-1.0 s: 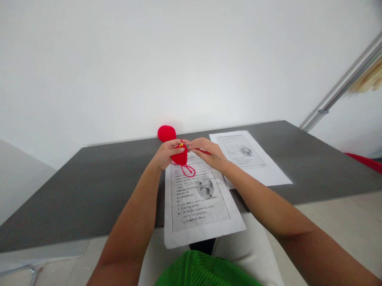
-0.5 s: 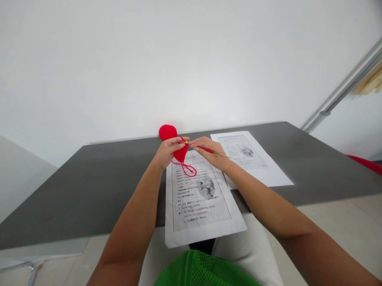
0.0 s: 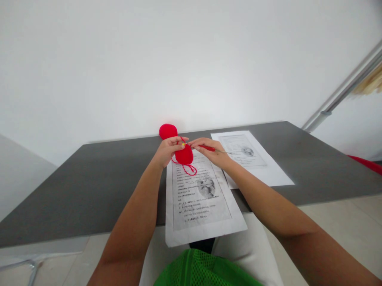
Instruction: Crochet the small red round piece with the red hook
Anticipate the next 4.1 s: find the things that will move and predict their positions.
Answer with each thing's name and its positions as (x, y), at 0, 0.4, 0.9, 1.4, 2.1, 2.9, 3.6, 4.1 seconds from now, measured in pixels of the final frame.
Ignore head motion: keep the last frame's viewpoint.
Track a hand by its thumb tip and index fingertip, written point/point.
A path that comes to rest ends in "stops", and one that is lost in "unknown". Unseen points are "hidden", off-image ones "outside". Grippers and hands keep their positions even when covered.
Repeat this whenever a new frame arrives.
small red round crochet piece: (184, 156) (183, 158) (191, 157) (189, 157) (193, 155) (189, 149) (187, 148) (186, 149)
red-handled crochet hook: (208, 148) (209, 146) (212, 144) (213, 143) (214, 142) (213, 140) (210, 149) (208, 150)
left hand: (187, 147)/(188, 140) (186, 150)/(188, 143) (188, 151)/(191, 143) (188, 151)/(190, 141) (190, 152)/(192, 137) (187, 143)/(186, 127) stops
right hand: (196, 148)/(191, 148) (198, 147)/(195, 147) (200, 146)/(197, 146) (201, 145)/(198, 145) (202, 142)/(199, 142) (202, 139)/(198, 138) (198, 147)/(190, 145) (198, 148)/(189, 146)

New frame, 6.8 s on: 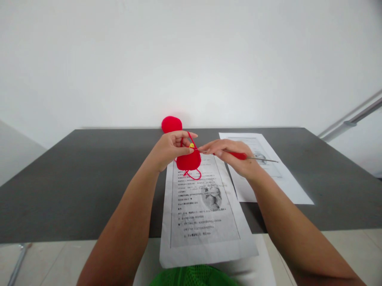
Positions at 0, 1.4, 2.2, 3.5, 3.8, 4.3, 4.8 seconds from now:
red-handled crochet hook: (237, 155) (226, 164) (225, 165) (237, 150) (241, 152) (244, 156) (232, 163)
left hand: (196, 151)/(198, 137) (193, 147)/(193, 135) (199, 149)/(200, 136) (197, 156)/(204, 146) (199, 157)/(204, 147) (199, 155)/(202, 144) (200, 151)/(199, 139)
right hand: (214, 152)/(206, 155) (209, 157)/(199, 159) (208, 159)/(197, 156) (223, 148)/(220, 148) (222, 151)/(221, 152) (219, 153)/(216, 159) (214, 156)/(205, 159)

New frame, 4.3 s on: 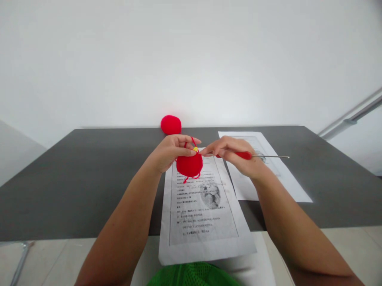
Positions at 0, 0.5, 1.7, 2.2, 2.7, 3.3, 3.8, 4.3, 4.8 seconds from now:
small red round crochet piece: (190, 164) (192, 158) (198, 156) (199, 156) (193, 156) (197, 150) (188, 149) (190, 151) (190, 154)
red-handled crochet hook: (242, 155) (230, 162) (234, 160) (235, 161) (223, 161) (211, 158) (214, 153) (227, 144) (228, 145)
left hand: (197, 154)/(200, 143) (198, 149)/(198, 138) (197, 145)/(199, 136) (198, 144)/(200, 136) (199, 146)/(198, 133) (201, 141)/(196, 130) (191, 143)/(190, 130) (193, 146)/(193, 137) (193, 147)/(194, 137)
right hand: (217, 152)/(214, 158) (212, 155)/(203, 157) (214, 151)/(211, 151) (214, 150)/(213, 152) (207, 158)/(201, 155) (202, 153)/(198, 149) (202, 149)/(198, 149) (211, 143)/(211, 146) (212, 141)/(211, 142)

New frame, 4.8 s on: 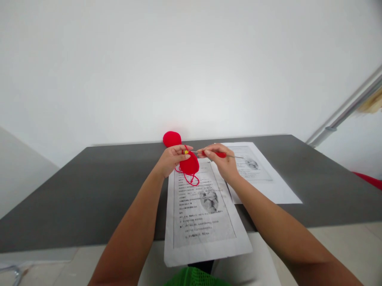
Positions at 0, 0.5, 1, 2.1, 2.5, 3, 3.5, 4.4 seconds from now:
small red round crochet piece: (189, 164) (192, 165) (198, 161) (194, 163) (196, 161) (184, 170) (189, 165) (176, 170)
red-handled crochet hook: (218, 154) (214, 163) (210, 164) (214, 162) (207, 167) (212, 161) (214, 159) (217, 160)
left hand: (191, 157)/(192, 149) (194, 159)/(195, 145) (197, 155)/(195, 143) (196, 156)/(195, 145) (197, 154)/(197, 146) (186, 163)/(194, 152) (187, 157)/(194, 145) (181, 163)/(193, 155)
right hand: (205, 152)/(205, 153) (201, 160)/(195, 158) (200, 158)/(196, 157) (202, 156)/(195, 156) (199, 162)/(192, 156) (200, 160)/(195, 158) (202, 157)/(198, 154) (204, 164)/(198, 161)

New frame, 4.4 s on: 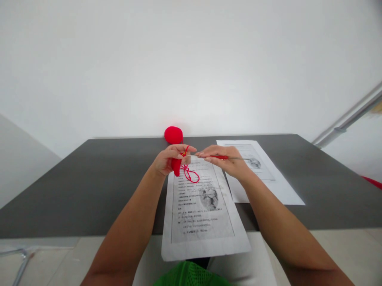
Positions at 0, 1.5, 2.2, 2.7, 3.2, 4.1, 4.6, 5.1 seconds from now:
small red round crochet piece: (176, 165) (191, 155) (186, 159) (195, 156) (200, 155) (206, 155) (205, 146) (196, 150)
red-handled crochet hook: (219, 156) (209, 148) (217, 149) (197, 143) (198, 142) (196, 142) (184, 148) (200, 140)
left hand: (182, 158)/(194, 151) (198, 154)/(196, 154) (192, 149)/(192, 153) (195, 149)/(190, 152) (196, 145)/(196, 150) (203, 150)/(197, 155) (177, 139)/(176, 140) (192, 145)/(193, 150)
right hand: (205, 161)/(200, 157) (210, 142)/(208, 143) (209, 143)/(210, 152) (202, 150)/(198, 150) (203, 147)/(203, 155) (209, 139)/(208, 155) (207, 144)/(207, 151) (195, 157)/(195, 154)

